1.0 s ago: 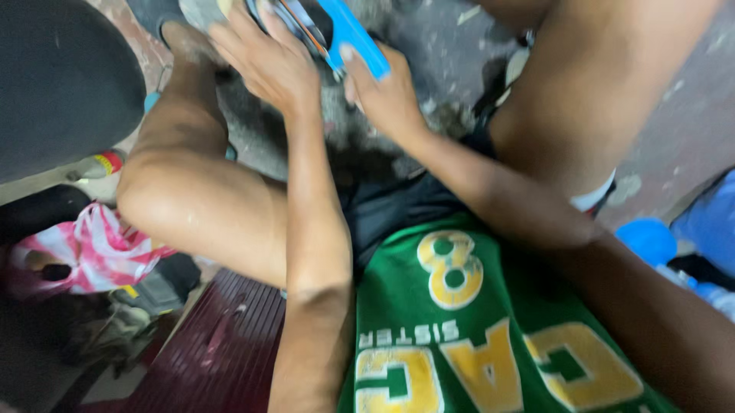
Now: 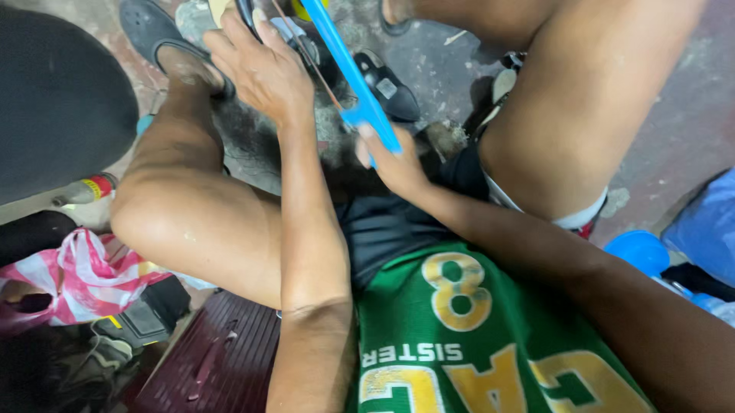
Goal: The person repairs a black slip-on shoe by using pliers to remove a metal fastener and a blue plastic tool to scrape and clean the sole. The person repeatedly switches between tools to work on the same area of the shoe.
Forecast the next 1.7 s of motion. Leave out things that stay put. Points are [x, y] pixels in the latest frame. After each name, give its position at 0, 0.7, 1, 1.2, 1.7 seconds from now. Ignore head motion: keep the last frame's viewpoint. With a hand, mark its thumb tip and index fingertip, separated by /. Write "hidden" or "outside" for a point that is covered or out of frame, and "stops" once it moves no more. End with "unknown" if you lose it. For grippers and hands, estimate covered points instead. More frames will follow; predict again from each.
black heeled slip-on shoe: [243, 15] [229, 18] [110, 80] [49, 116] [3, 129]
blue hacksaw: [342, 67] [362, 46] [375, 72] [366, 150] [331, 170]
left hand: [267, 22]/[238, 13] [247, 31]/[216, 19] [149, 123]/[138, 99] [78, 176]/[73, 123] [48, 210]/[47, 144]
right hand: [361, 121]/[358, 135] [364, 87]/[364, 103] [413, 130]/[422, 143] [406, 175]/[413, 173] [362, 178]/[351, 171]

